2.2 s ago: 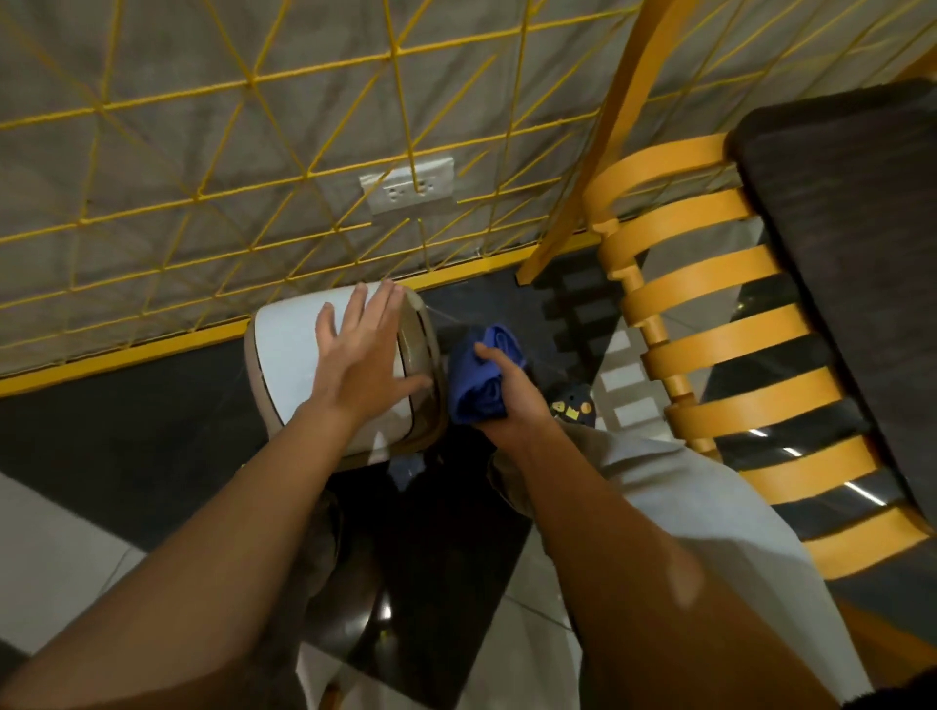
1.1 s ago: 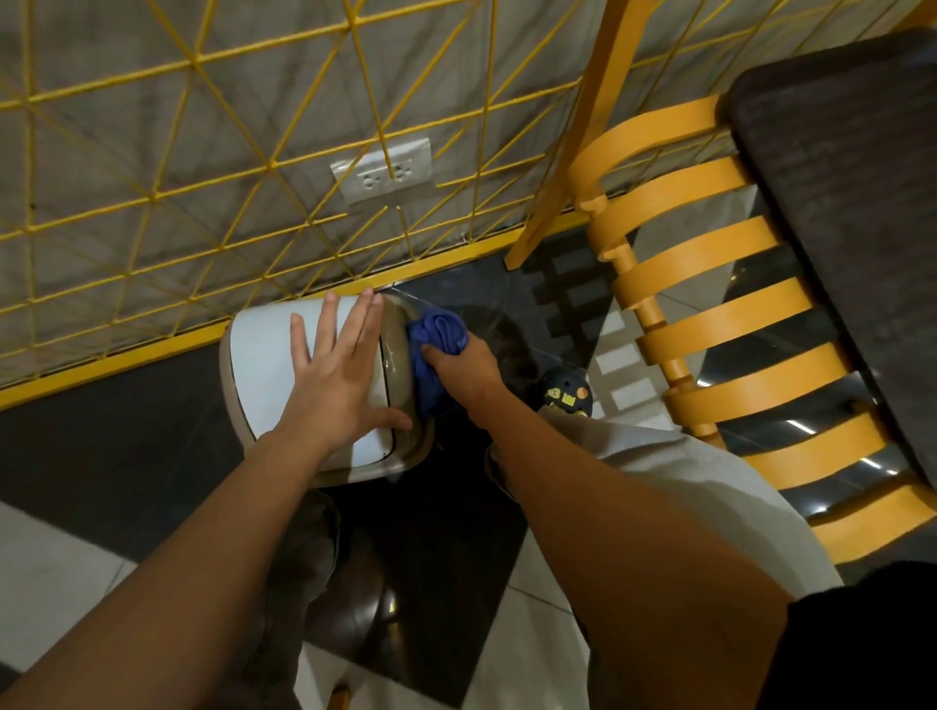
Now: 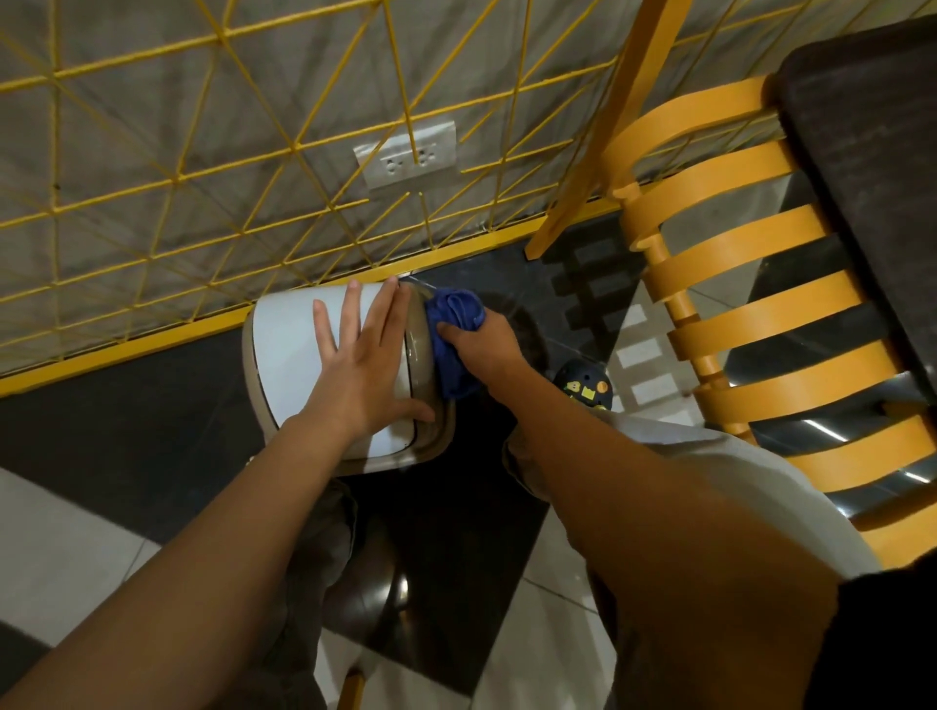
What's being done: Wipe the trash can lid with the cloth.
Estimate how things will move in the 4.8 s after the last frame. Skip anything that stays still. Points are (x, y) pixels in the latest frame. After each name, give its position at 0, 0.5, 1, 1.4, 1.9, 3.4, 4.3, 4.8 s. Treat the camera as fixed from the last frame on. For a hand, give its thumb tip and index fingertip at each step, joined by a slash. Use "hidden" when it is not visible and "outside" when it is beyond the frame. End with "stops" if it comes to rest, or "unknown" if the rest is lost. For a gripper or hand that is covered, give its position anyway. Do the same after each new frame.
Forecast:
blue cloth: (454, 337) (462, 357) (455, 315) (477, 369) (473, 361) (456, 409) (389, 434) (309, 457)
left hand: (436, 409)/(401, 279) (439, 405)/(400, 278) (436, 415)/(403, 291) (434, 424)/(399, 299) (440, 407)/(398, 279) (443, 391)/(390, 271) (398, 348)/(345, 258) (397, 348)/(343, 261)
right hand: (441, 324)/(451, 320) (444, 341)/(464, 341) (429, 294)/(455, 300) (441, 353)/(453, 356) (442, 349)/(462, 333) (457, 415)/(452, 398) (394, 462)/(401, 436) (332, 460)/(344, 434)

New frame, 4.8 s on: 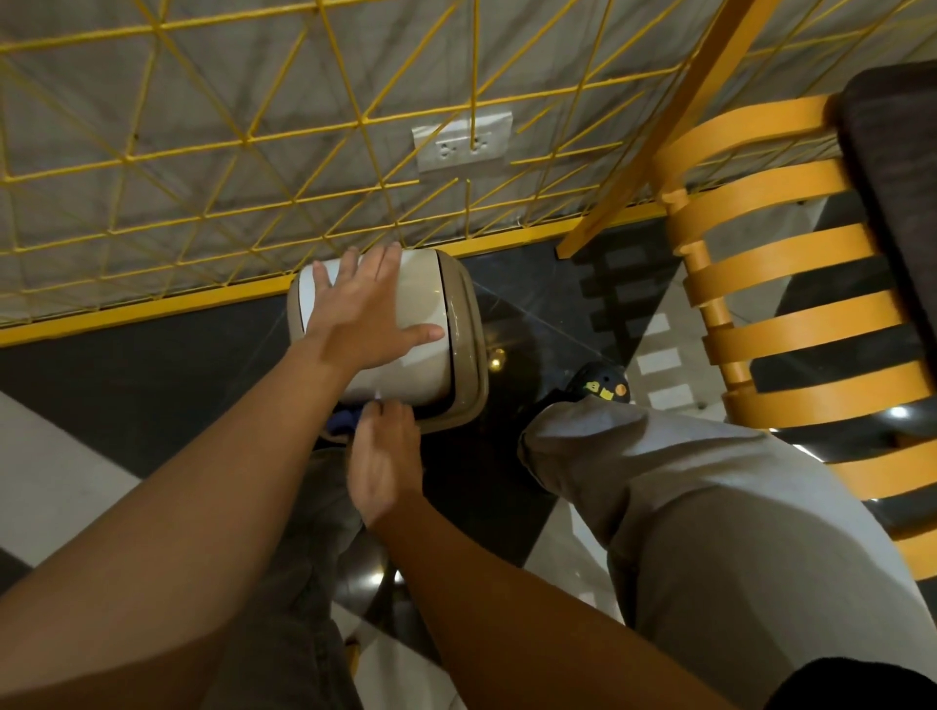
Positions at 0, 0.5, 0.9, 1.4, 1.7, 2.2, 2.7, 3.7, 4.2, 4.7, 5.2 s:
blue cloth: (344, 422) (451, 428) (485, 392) (502, 387) (518, 379) (511, 365) (496, 330) (494, 315) (494, 326) (489, 435) (496, 389)
left hand: (440, 325)/(397, 235) (434, 292)/(392, 223) (495, 361)/(494, 357) (535, 413)/(522, 392) (472, 324)/(450, 290) (465, 364)/(441, 237) stops
right hand: (366, 427)/(378, 404) (460, 384)/(459, 376) (516, 343)/(478, 338) (503, 351)/(499, 367) (504, 339)/(509, 331) (484, 346)/(498, 322) (469, 308)/(475, 288) (471, 288)/(478, 287) (473, 297)/(480, 287) (475, 401)/(484, 392) (478, 361)/(484, 345)

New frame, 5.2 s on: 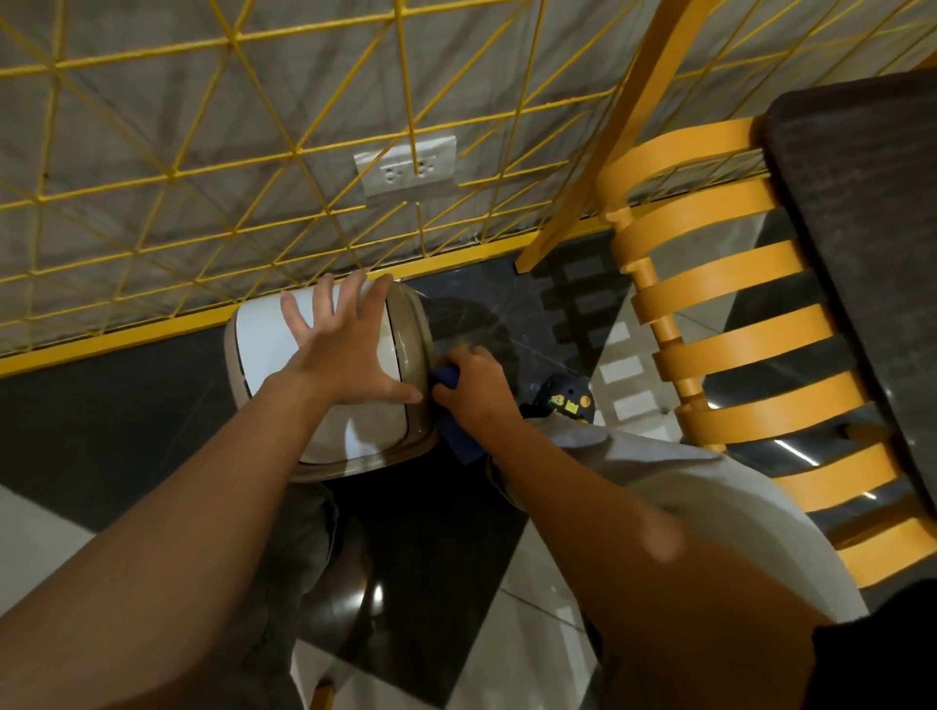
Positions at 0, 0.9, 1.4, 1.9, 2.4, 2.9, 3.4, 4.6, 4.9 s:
small brown trash can with white swing lid: (331, 378) (321, 375) (334, 368) (337, 368) (331, 388) (326, 389) (310, 396) (299, 396) (280, 407)
blue cloth: (454, 416) (429, 462) (410, 465) (410, 472) (444, 452) (453, 430) (463, 419) (437, 411) (420, 376)
left hand: (423, 394)/(390, 271) (403, 363)/(332, 240) (324, 377)/(250, 278) (328, 375)/(249, 286) (327, 387)/(217, 347) (334, 378)/(221, 404) (320, 382)/(181, 396) (366, 426)/(332, 376) (336, 381)/(299, 328)
right hand: (433, 389)/(440, 371) (426, 417)/(439, 413) (401, 429)/(409, 414) (399, 433)/(407, 422) (459, 409)/(459, 407) (468, 397)/(473, 394) (482, 386)/(476, 386) (413, 386)/(428, 366) (422, 341)/(425, 340)

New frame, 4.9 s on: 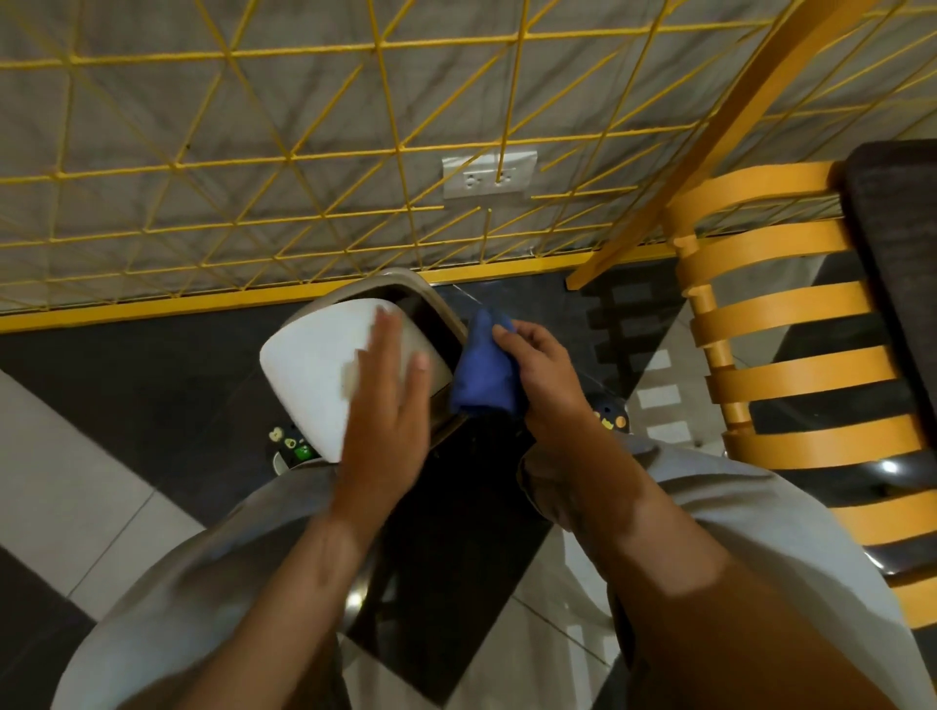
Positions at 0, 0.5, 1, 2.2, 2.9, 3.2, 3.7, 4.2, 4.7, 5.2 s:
blue cloth: (485, 365) (463, 367) (323, 368) (427, 324) (436, 335) (523, 342) (486, 367) (492, 374) (475, 359) (507, 374)
left hand: (422, 353)/(393, 301) (466, 366)/(439, 331) (287, 348)/(308, 354) (405, 374)/(364, 333) (406, 375)/(363, 331) (419, 373)/(369, 328) (429, 429)/(401, 339) (430, 427)/(400, 339) (430, 428)/(410, 341) (439, 417)/(406, 325)
right hand: (491, 332)/(493, 332) (469, 343)/(476, 339) (317, 384)/(326, 335) (428, 307)/(425, 285) (436, 315)/(423, 308) (527, 325)/(524, 300) (479, 342)/(476, 324) (485, 350)/(483, 330) (460, 337)/(453, 322) (504, 351)/(504, 336)

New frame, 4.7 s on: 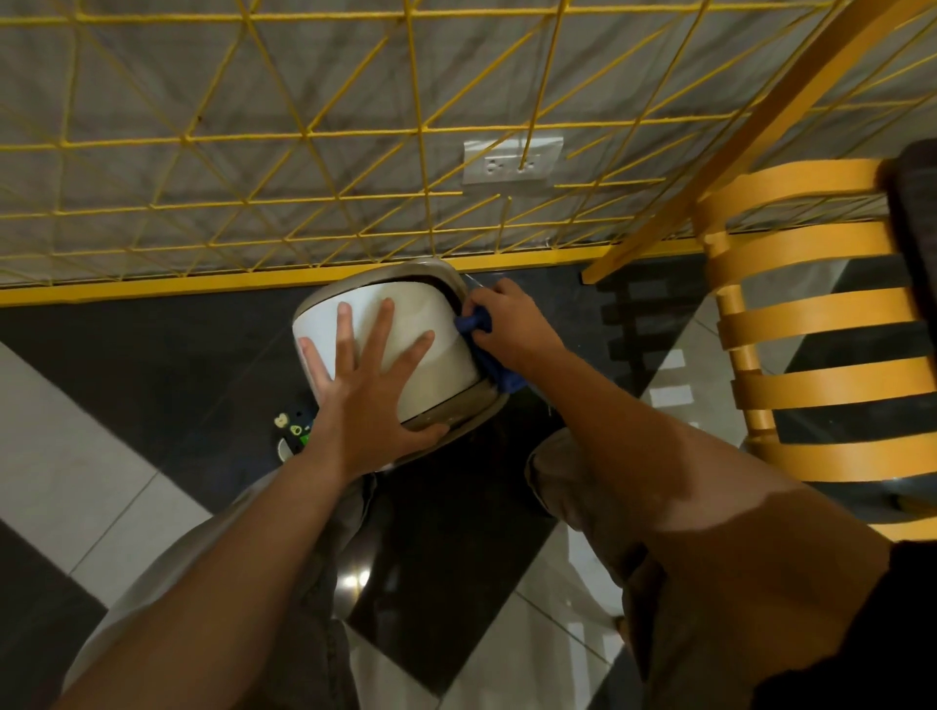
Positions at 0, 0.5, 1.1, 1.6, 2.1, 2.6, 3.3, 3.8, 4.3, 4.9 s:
small brown trash can with white swing lid: (400, 360) (394, 358) (400, 351) (400, 348) (400, 347) (399, 344) (402, 346) (406, 336) stops
blue cloth: (490, 353) (522, 370) (513, 408) (487, 416) (490, 411) (515, 380) (496, 420) (497, 385) (496, 393) (473, 488)
left hand: (443, 423)/(425, 333) (453, 412)/(422, 316) (467, 393)/(419, 310) (473, 384)/(423, 299) (476, 385)/(425, 301) (473, 381)/(429, 302) (489, 375)/(428, 303) (449, 406)/(454, 327) (448, 400)/(460, 320) (453, 385)/(462, 315)
right hand: (476, 331)/(469, 314) (521, 347)/(521, 330) (507, 380)/(517, 367) (496, 378)/(514, 378) (494, 373)/(511, 373) (507, 339)/(525, 336) (487, 380)/(507, 375) (500, 360)/(504, 346) (500, 359)/(503, 343) (478, 442)/(482, 431)

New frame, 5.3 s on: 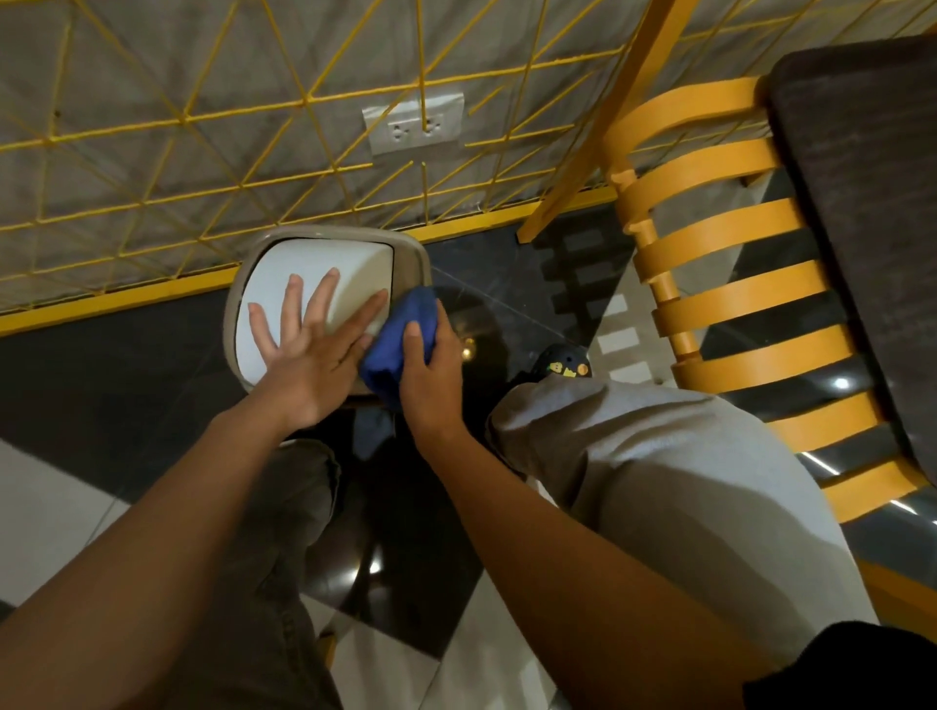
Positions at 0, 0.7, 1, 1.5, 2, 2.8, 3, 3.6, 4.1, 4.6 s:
small brown trash can with white swing lid: (328, 316) (331, 315) (329, 315) (313, 318) (310, 315) (310, 324) (304, 322) (291, 314) (313, 319) (318, 318)
blue cloth: (397, 341) (394, 423) (375, 420) (446, 354) (420, 316) (422, 415) (414, 412) (412, 333) (440, 344) (423, 340)
left hand: (368, 341)/(381, 283) (373, 331)/(388, 292) (371, 329)/(387, 293) (371, 320)/(359, 276) (379, 334)/(363, 278) (317, 319)/(267, 251) (296, 335)/(242, 281) (333, 359)/(230, 316) (381, 404)/(326, 249) (317, 429)/(370, 260)
right hand: (410, 322)/(428, 303) (412, 399)/(408, 388) (401, 390)/(397, 389) (438, 327)/(442, 318) (407, 291)/(415, 276) (419, 380)/(421, 374) (413, 378)/(414, 372) (413, 303)/(417, 291) (441, 307)/(450, 314) (419, 303)/(415, 283)

